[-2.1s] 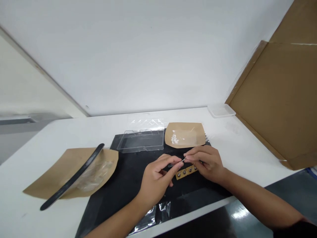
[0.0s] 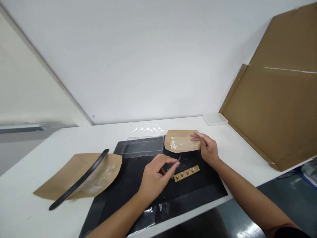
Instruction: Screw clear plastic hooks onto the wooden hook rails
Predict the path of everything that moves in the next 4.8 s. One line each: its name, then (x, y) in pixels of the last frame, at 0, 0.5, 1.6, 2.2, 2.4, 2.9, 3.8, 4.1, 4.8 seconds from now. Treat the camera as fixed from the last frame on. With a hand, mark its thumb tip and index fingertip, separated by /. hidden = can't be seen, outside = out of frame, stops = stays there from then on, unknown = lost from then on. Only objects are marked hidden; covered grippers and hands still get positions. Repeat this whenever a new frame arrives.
small metal peg stand: (178, 159) (180, 160) (179, 161) (183, 165) (193, 159) (198, 168) stops
left hand: (177, 164)/(177, 164) (177, 164)/(178, 164) (176, 164)/(177, 164) (183, 173)/(183, 166) (183, 177)/(183, 170) (181, 176)/(183, 173) (179, 176)/(182, 176) (180, 175)/(182, 175) (170, 167)/(174, 163)
right hand: (202, 138)/(194, 133) (196, 137)/(188, 133) (185, 161)/(181, 148) (186, 166)/(185, 165) (195, 161)/(195, 161) (199, 168)/(197, 169) (199, 168)/(198, 169) (200, 168)/(197, 170) (202, 170)/(205, 162)

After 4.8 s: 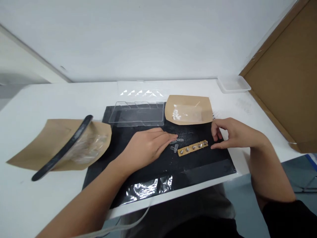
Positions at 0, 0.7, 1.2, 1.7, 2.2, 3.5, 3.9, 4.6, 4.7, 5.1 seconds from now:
clear sheet of white adhesive dots: (214, 118) (214, 118) (214, 118) (214, 118) (214, 118) (214, 118) (216, 114) (226, 103) (221, 108) (192, 148)
left hand: (172, 142)/(177, 137) (156, 135)/(173, 117) (169, 144)/(176, 117) (197, 179)/(205, 145) (158, 136)/(177, 121) (165, 141)/(179, 123) (164, 140)/(177, 129) (167, 141)/(179, 138) (170, 143)/(181, 141) (183, 146)/(190, 141)
right hand: (212, 148)/(215, 138) (218, 114)/(209, 115) (216, 124)/(215, 94) (237, 115)/(176, 139) (287, 106)/(219, 92) (209, 120)/(215, 110) (211, 119)/(215, 116) (217, 109)/(222, 101) (211, 117)/(217, 102) (194, 157)/(196, 135)

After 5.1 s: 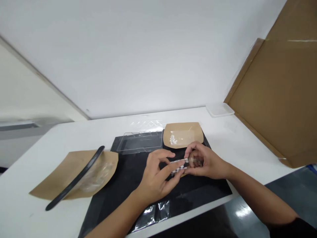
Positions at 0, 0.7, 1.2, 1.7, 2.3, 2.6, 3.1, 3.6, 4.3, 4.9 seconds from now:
clear sheet of white adhesive dots: (181, 167) (179, 164) (180, 161) (180, 164) (179, 165) (178, 165) (178, 163) (178, 163) (181, 176) (176, 165)
left hand: (178, 167)/(182, 162) (178, 169)/(182, 162) (178, 166)/(180, 161) (178, 165)/(180, 161) (178, 164)/(179, 163) (177, 164)/(177, 163) (180, 169)/(179, 160) (177, 169)/(180, 158) (182, 176)/(183, 160) (169, 163)/(175, 162)
right hand: (186, 176)/(188, 156) (186, 160)/(190, 152) (187, 158)/(189, 147) (183, 164)/(184, 152) (183, 166)/(184, 157) (184, 167)/(184, 158) (186, 162)/(185, 153) (185, 168)/(183, 150) (188, 165)/(186, 165) (187, 166)/(185, 159)

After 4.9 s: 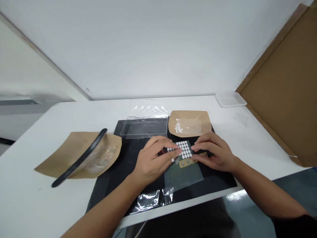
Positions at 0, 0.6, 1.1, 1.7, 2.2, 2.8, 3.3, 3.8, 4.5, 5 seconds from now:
clear sheet of white adhesive dots: (184, 155) (185, 159) (194, 145) (186, 156) (190, 163) (190, 155) (191, 143) (185, 157) (186, 159) (190, 160)
left hand: (175, 152)/(182, 151) (176, 153)/(181, 151) (173, 146)/(177, 146) (177, 150)/(185, 139) (190, 170)/(191, 160) (191, 166)/(186, 153) (168, 142)/(171, 136) (178, 149)/(182, 144) (188, 163)/(192, 158) (188, 162)/(192, 159)
right hand: (194, 157)/(193, 150) (194, 157)/(192, 155) (204, 144)/(204, 143) (194, 154)/(193, 153) (198, 163)/(196, 163) (200, 157)/(200, 158) (202, 144)/(203, 144) (195, 153)/(193, 156) (194, 155)/(189, 157) (193, 157)/(188, 157)

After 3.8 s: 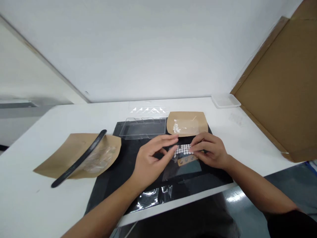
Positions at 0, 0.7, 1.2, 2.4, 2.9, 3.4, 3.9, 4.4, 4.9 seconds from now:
clear sheet of white adhesive dots: (183, 153) (183, 156) (187, 156) (212, 134) (208, 136) stops
single white adhesive dot: hidden hidden hidden (181, 161) (182, 160) (182, 159) (183, 160) (186, 152) (186, 158)
left hand: (176, 146)/(180, 142) (185, 160)/(189, 155) (185, 159)/(189, 156) (182, 162)/(186, 164) (183, 161)/(187, 162) (182, 160)/(184, 159) (183, 161)/(184, 160) (181, 168)/(184, 162) (182, 163)/(184, 163)
right hand: (192, 151)/(190, 153) (191, 153)/(187, 154) (190, 155)/(185, 154) (222, 136)/(213, 132) (197, 148)/(194, 146) (184, 162)/(183, 159) (184, 163)/(187, 162) (188, 152)/(190, 154) (187, 156)/(189, 159)

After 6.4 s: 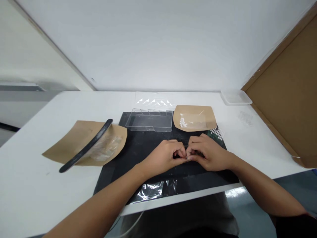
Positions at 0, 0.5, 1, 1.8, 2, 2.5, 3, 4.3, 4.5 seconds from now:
left hand: (189, 160)/(184, 159) (188, 160)/(183, 159) (189, 161)/(180, 152) (189, 160)/(181, 152) (187, 160)/(181, 152) (185, 159)/(184, 156) (185, 159)/(185, 157) (184, 159)/(185, 157) (190, 162)/(190, 153)
right hand: (189, 157)/(190, 159) (189, 157)/(190, 158) (188, 158)/(189, 158) (187, 154)/(188, 151) (189, 151)/(190, 151) (241, 115)/(231, 112) (221, 138)/(221, 137) (217, 135)/(219, 138) (218, 133)/(219, 136)

